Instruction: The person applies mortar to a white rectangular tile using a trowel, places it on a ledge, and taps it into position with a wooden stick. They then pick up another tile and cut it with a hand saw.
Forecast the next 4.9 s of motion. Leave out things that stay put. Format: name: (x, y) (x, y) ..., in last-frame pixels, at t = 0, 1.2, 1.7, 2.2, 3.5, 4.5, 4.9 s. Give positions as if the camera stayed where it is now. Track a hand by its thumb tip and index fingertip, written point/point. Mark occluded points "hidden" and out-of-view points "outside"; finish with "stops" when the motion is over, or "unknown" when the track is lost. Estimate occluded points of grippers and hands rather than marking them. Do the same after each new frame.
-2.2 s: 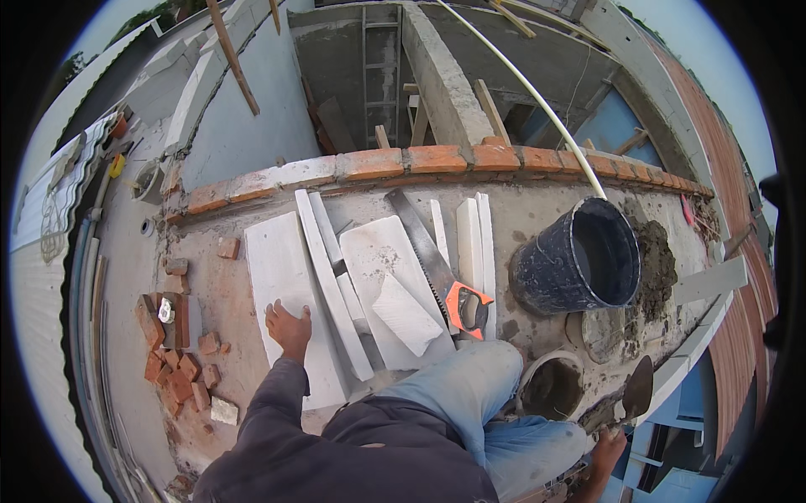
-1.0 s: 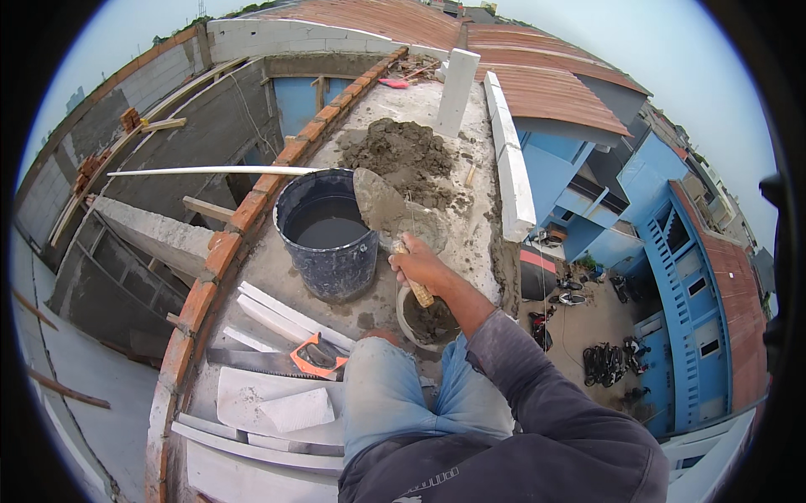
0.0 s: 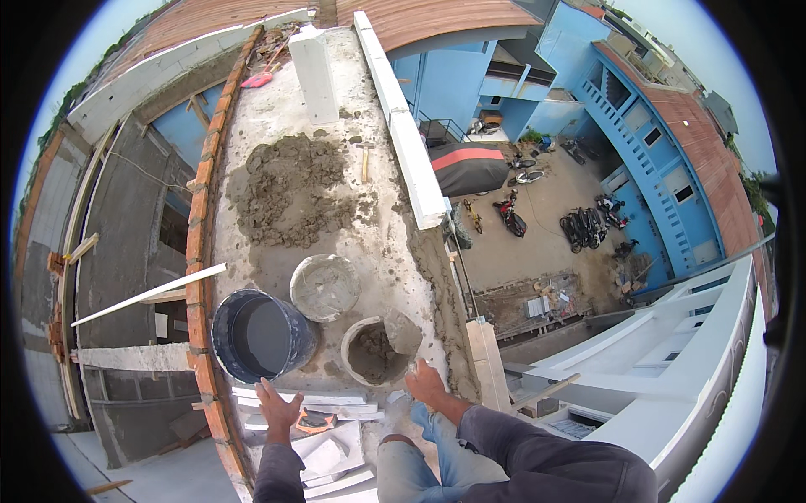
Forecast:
metal trowel with wooden handle: (405, 340) (340, 300) (402, 276) (462, 236) (367, 84) (380, 65) (354, 58)
left hand: (302, 395)/(263, 380) outside outside (446, 483)/(444, 491) (273, 237)/(271, 253) (300, 49)/(303, 37) (310, 55)/(303, 49)
right hand: (407, 373)/(418, 364) (355, 302)/(349, 293) (419, 293)/(423, 282) (463, 248)/(472, 248) (381, 93)/(391, 97) (398, 57)/(395, 58) (415, 43)/(414, 43)

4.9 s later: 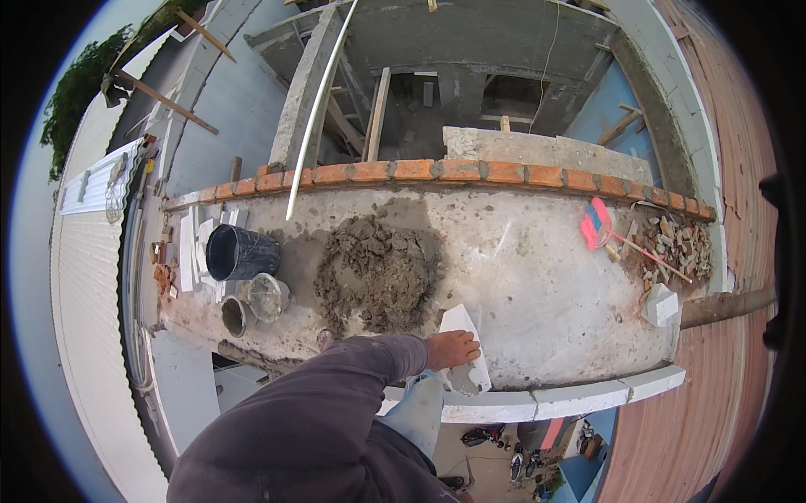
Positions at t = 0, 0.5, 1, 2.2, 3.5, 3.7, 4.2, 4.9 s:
metal trowel with wooden handle: (480, 400) (531, 363) (309, 286) (281, 304) (281, 296) (283, 301) (279, 328) (281, 329)
white rectangular block: (465, 348) (360, 321) (307, 345) (344, 384) (348, 376) (350, 379) (352, 385) (360, 382)
left hand: (449, 359)/(478, 349) (273, 387)/(237, 351) (205, 371)/(183, 369) (253, 392)/(238, 400) (247, 386)/(230, 390) (248, 387)/(231, 392) (251, 397)/(236, 402) (261, 408)/(245, 413)
right hand: (461, 473)/(469, 471) (512, 393)/(520, 390) (323, 310)/(330, 295) (287, 307)/(293, 301) (288, 303)/(291, 296) (288, 306)/(295, 300) (289, 329)/(287, 323) (293, 340)/(294, 331)

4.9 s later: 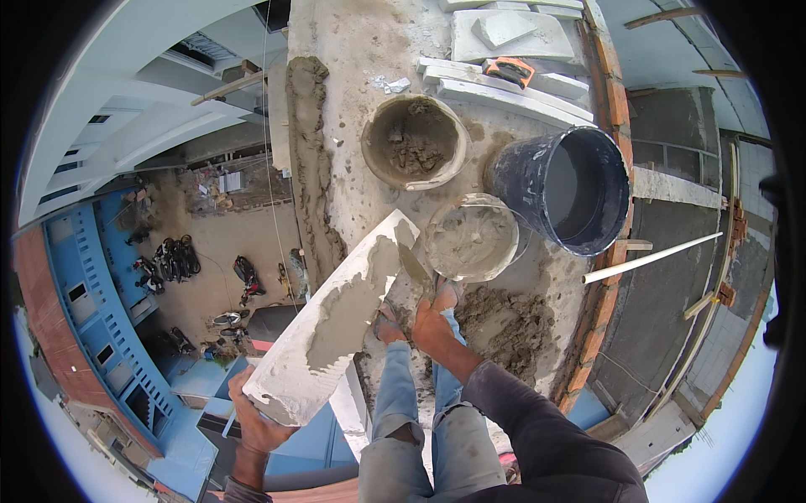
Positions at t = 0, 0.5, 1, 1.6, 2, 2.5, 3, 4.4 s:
metal trowel with wooden handle: (416, 269) (411, 285) (420, 380) (501, 262) (464, 255) (510, 285) (455, 297) (544, 300)
white rectangular block: (334, 321) (333, 325) (349, 324) (355, 324) (363, 322) (373, 311) (376, 308) (391, 303)
left hand: (303, 417)/(249, 373) (315, 412)/(263, 369) (337, 410)/(280, 367) (352, 404)/(285, 361) (359, 393)/(292, 355) (380, 367)/(304, 319) (393, 373)/(316, 324) (400, 357)/(334, 314)
right hand: (412, 323)/(424, 313) (428, 352)/(436, 335) (440, 433)/(450, 421) (501, 304)/(509, 296) (481, 293)/(484, 281) (526, 352)/(524, 350) (518, 315)/(513, 304) (544, 357)/(552, 336)

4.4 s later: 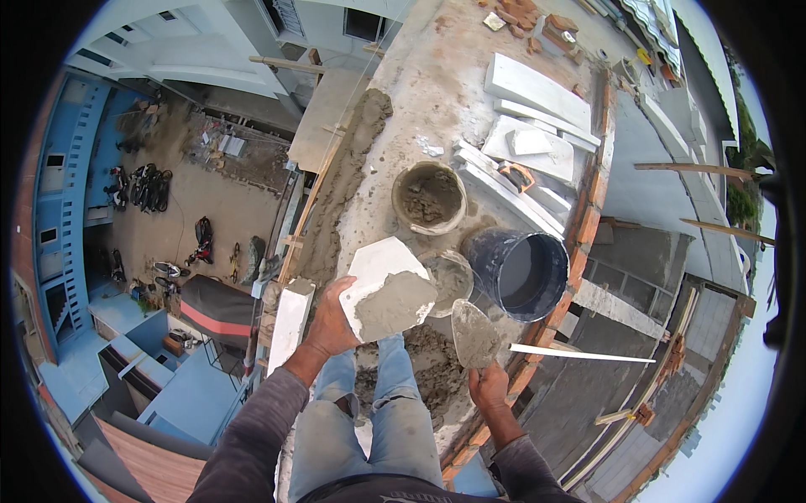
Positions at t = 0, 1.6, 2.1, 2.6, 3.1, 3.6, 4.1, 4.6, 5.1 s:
metal trowel with wooden handle: (476, 342) (452, 267) stops
white rectangular block: (389, 289) (282, 336) (213, 335) (184, 173) (378, 36) (418, 30) (386, 106) (328, 186) (322, 200)
left hand: (377, 329)/(351, 281) (305, 389)/(239, 358) (222, 376)/(160, 368) (140, 206)/(107, 279) outside/(337, 63) (405, 7)/(457, 85) (518, 87)/(517, 131) (500, 82)/(516, 130) (492, 76)/(512, 119)
right hand: (469, 369)/(478, 356) (507, 420)/(515, 419) (553, 260)/(556, 257) (422, 76)/(414, 50) (465, 71)/(411, 15) (459, 26)/(412, 3) (425, 74)/(368, 69) (351, 180)/(302, 185) unknown

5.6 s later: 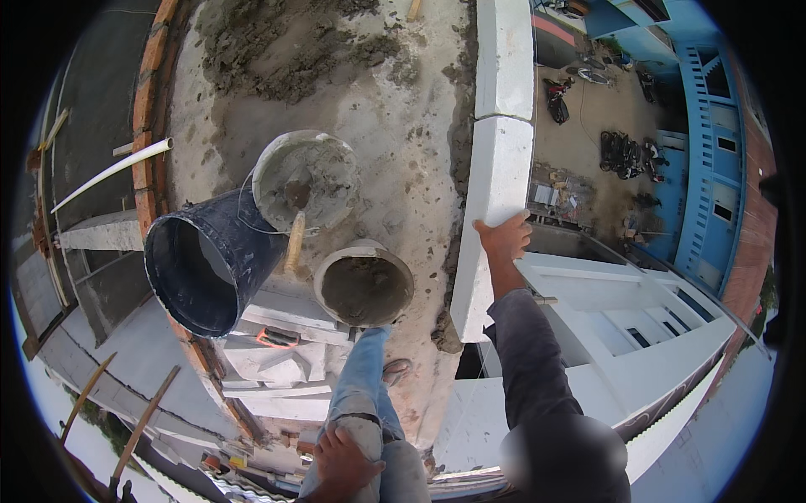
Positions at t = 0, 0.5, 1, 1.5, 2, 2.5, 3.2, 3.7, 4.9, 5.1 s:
white rectangular block: (494, 216) (493, 220) (490, 224) (490, 224) (490, 224) (490, 224) (479, 233) (479, 237) (478, 228) (473, 214)
hammer with wooden handle: (414, 9) (414, 9) (414, 9) (425, 3) (422, 302) (423, 408) (442, 363) (461, 394) (488, 333) (532, 302)
left hand: (381, 465)/(336, 431) (388, 439)/(334, 405) (401, 416)/(353, 382) (413, 433)/(364, 395) (356, 413)/(330, 375) (419, 317)/(397, 290) (489, 256)/(463, 222) (490, 256)/(463, 223) (488, 250)/(460, 219) (487, 249)/(462, 216)
right hand: (478, 225)/(530, 214) (472, 233)/(501, 216) (417, 99)/(426, 92) (407, 40)/(416, 36) (405, 335)/(400, 318) (418, 391)/(413, 394) (448, 348)/(447, 349) (449, 378)/(461, 376) (469, 354)/(478, 348) (505, 320)/(517, 309)

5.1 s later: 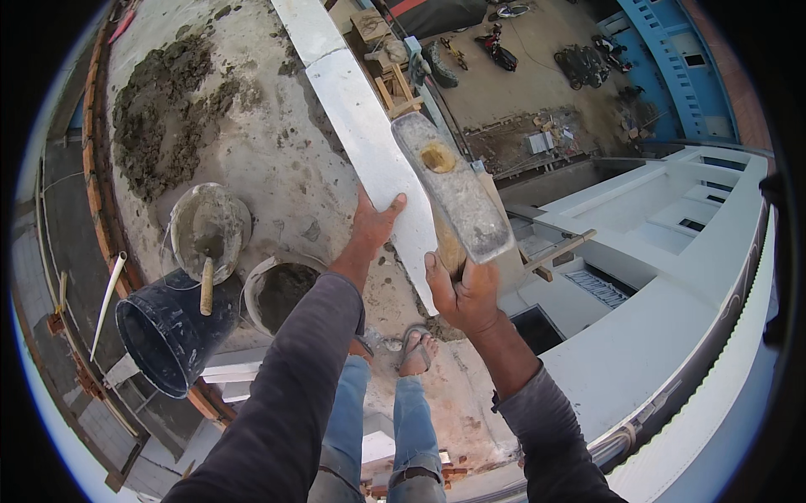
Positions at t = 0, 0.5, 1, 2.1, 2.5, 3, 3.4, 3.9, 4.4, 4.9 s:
white rectangular block: (373, 174) (379, 178) (377, 178) (389, 184) (389, 187) (387, 186) (388, 185) (388, 185) (378, 176) (377, 174)
hammer with wooden handle: (447, 220) (398, 171) (375, 155) (457, 390) (447, 339) (451, 323) (462, 316) (467, 343) (437, 221) (380, 155)
left hand: (405, 198)/(369, 184) (402, 202)/(370, 179) (399, 197)/(371, 180) (410, 217)/(374, 202) (412, 222)/(385, 209) (406, 206)/(375, 193) (404, 205)/(372, 192) (405, 205)/(366, 190) (394, 186)/(364, 184) (391, 188)/(372, 177)
right hand: (429, 264)/(443, 242) (400, 203)/(418, 195) (387, 194)/(407, 189) (447, 410)/(445, 415) (440, 354)/(439, 359) (454, 356)/(463, 352) (466, 347)/(471, 341) (463, 349)/(469, 345) (438, 278)/(450, 268) (389, 194)/(409, 191)

